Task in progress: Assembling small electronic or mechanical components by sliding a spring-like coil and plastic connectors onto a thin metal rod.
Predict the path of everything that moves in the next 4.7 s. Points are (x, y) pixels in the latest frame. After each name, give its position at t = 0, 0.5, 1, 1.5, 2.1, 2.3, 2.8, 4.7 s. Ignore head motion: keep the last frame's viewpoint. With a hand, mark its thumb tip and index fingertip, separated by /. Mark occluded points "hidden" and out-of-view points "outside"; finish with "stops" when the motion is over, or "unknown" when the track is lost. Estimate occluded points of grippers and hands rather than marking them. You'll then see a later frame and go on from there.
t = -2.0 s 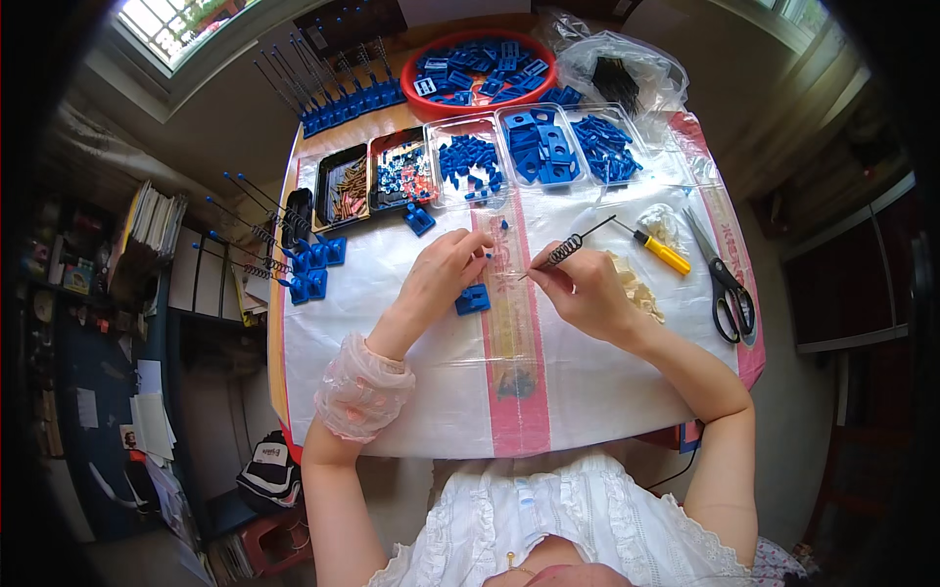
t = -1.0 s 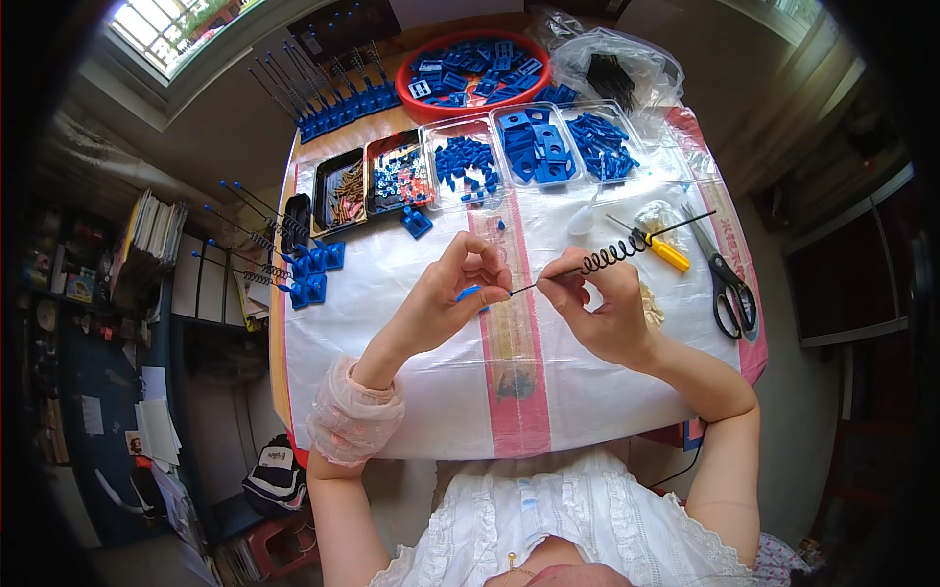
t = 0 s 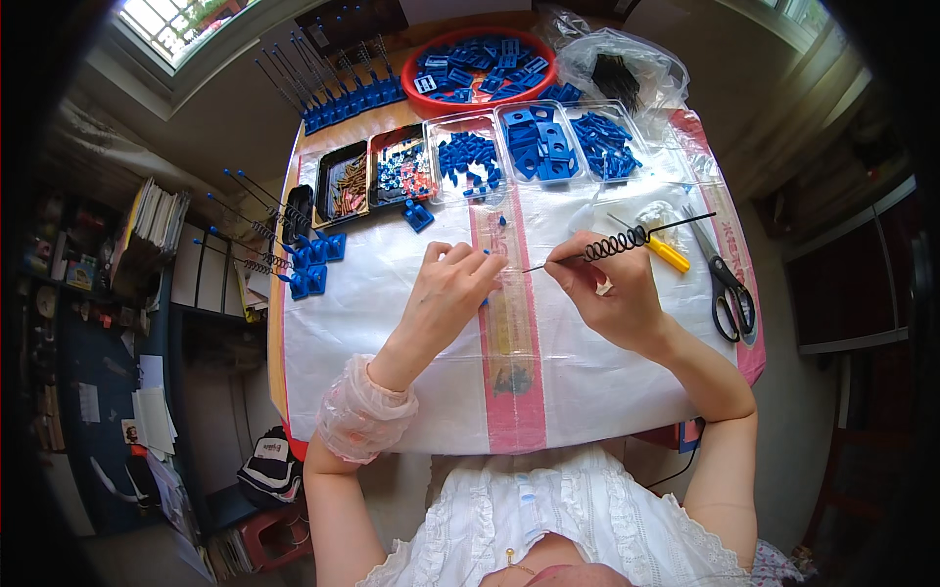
thin metal rod with black coil: (617, 244) (553, 259) (491, 291) (434, 265) (438, 269) (434, 268) hidden (442, 271)
white glue squeeze bottle: (583, 219) (583, 219) (583, 219) (585, 219) (647, 241) (666, 235) (650, 258) (641, 264)
left hand: (495, 286)/(501, 263) (456, 305)/(450, 274) (501, 302)/(501, 278) (445, 270)/(438, 254) stops
right hand: (551, 268)/(555, 265) (556, 269)/(567, 270) (546, 294)/(557, 282) (590, 233)/(597, 209) (654, 255)/(643, 232) (681, 229)/(666, 230) (660, 247)/(662, 253) (650, 253)/(657, 261)

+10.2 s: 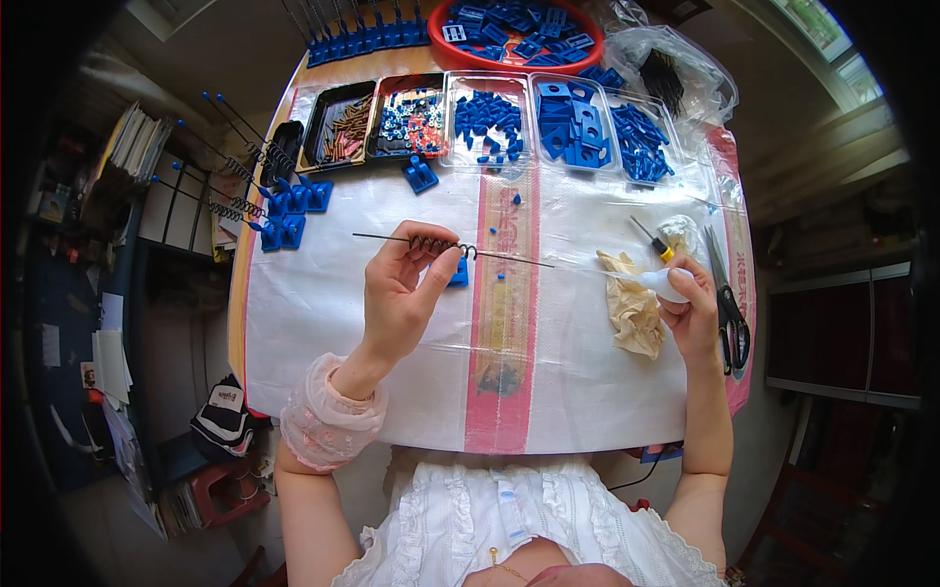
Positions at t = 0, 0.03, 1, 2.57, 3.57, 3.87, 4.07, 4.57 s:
thin metal rod with black coil: (445, 247) (445, 247) (445, 247) (444, 246) (446, 248) (446, 248) (446, 248) (468, 250)
white glue squeeze bottle: (668, 283) (668, 283) (668, 283) hidden (667, 284) (667, 284) (667, 284) (693, 259)

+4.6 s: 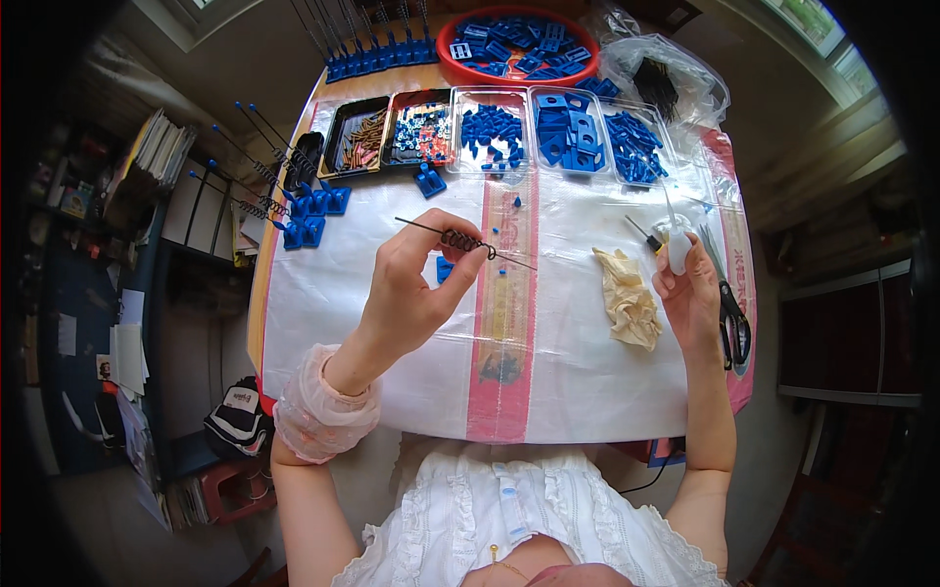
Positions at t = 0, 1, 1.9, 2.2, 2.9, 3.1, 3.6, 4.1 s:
thin metal rod with black coil: (467, 242) (511, 203) (455, 193) (455, 192) (442, 196) (441, 195) (447, 198) (464, 203)
white glue squeeze bottle: (679, 248) (611, 213) (589, 216) stops
crumpled beige tissue: (627, 299) (627, 299) (627, 299) (627, 299) (582, 299) (553, 284) (554, 295) (632, 305)
left hand: (477, 254)/(475, 241) (523, 222)/(504, 211) (465, 190)/(461, 192) (461, 187)/(459, 193) (452, 197)/(446, 199) (451, 197)/(444, 201) (455, 199)/(449, 201) (478, 210)/(468, 207)
right hand: (698, 246)/(677, 235) (606, 228)/(611, 210) (585, 228)/(597, 213) (583, 228)/(596, 208) (582, 284)/(579, 268) (549, 270)/(547, 260) (552, 289)/(548, 285) (642, 293)/(645, 284)

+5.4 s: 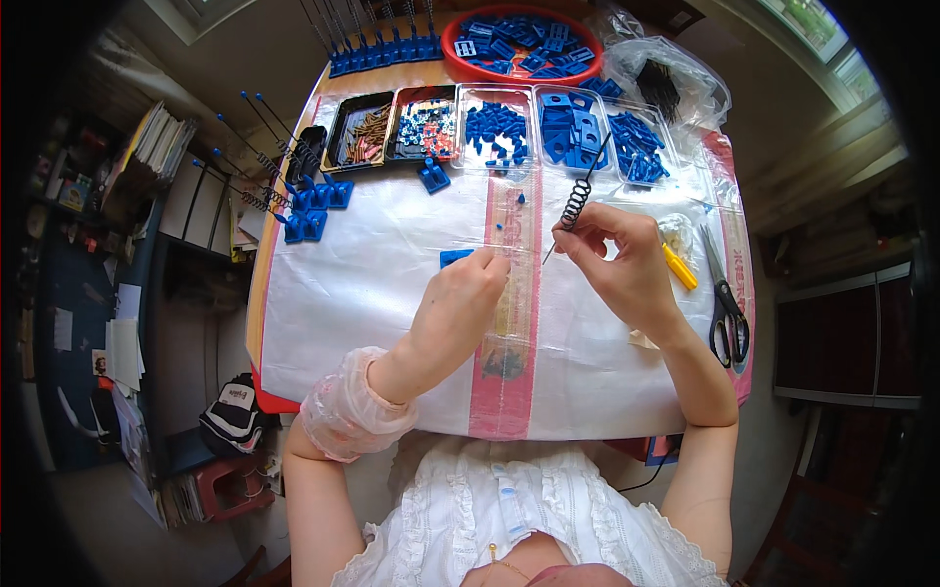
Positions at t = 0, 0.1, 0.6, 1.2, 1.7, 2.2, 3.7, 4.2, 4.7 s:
thin metal rod with black coil: (576, 203) (575, 202) (593, 194) (627, 198) (616, 218) (612, 221) (606, 228) stops
left hand: (499, 279)/(498, 274) (490, 280)/(492, 276) (511, 286)/(514, 277) (534, 290)/(536, 281) (533, 293)/(536, 283) stops
right hand: (559, 238)/(564, 233) (558, 240)/(563, 235) (569, 228)/(572, 227) (579, 238)/(579, 232) (565, 253)/(569, 245) (562, 256)/(567, 251) (558, 266)/(566, 257) stops

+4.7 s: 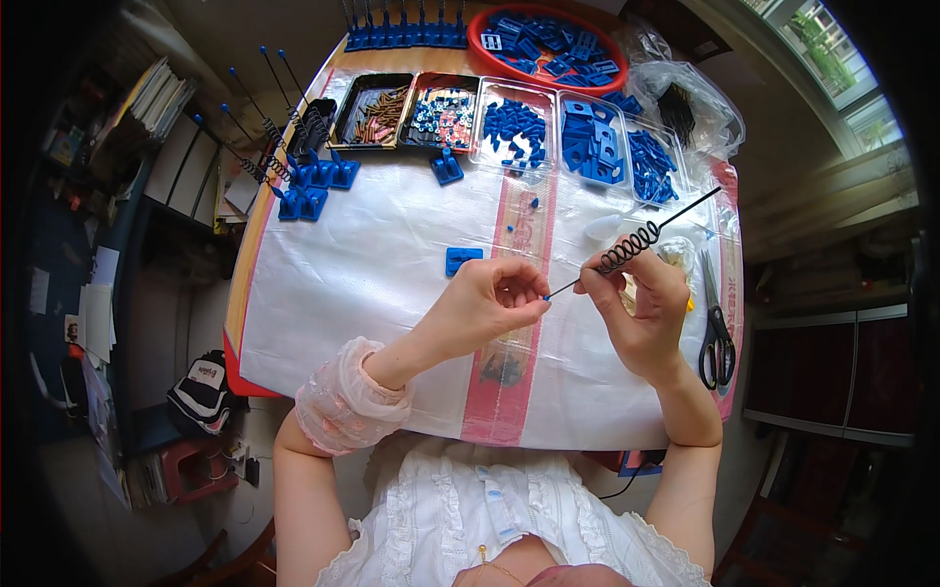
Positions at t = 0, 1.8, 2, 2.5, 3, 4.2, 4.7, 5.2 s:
thin metal rod with black coil: (629, 248) (554, 242) (532, 224) (499, 201) (483, 195) stops
white glue squeeze bottle: (601, 229) (601, 229) (601, 229) (600, 225) (689, 263) (668, 293) stops
tiny blue plastic cap: (546, 298) hidden (548, 261) stops
left hand: (545, 306)/(544, 296) (555, 267)/(561, 233) (536, 238)/(532, 220) (499, 206)/(493, 195) (478, 193)/(474, 180) (478, 196)/(477, 187) stops
right hand: (579, 280)/(590, 271) (563, 277)/(573, 272) (601, 282)/(615, 260) (603, 234)/(615, 217) (684, 269)/(682, 259) (671, 291)/(667, 292) stops

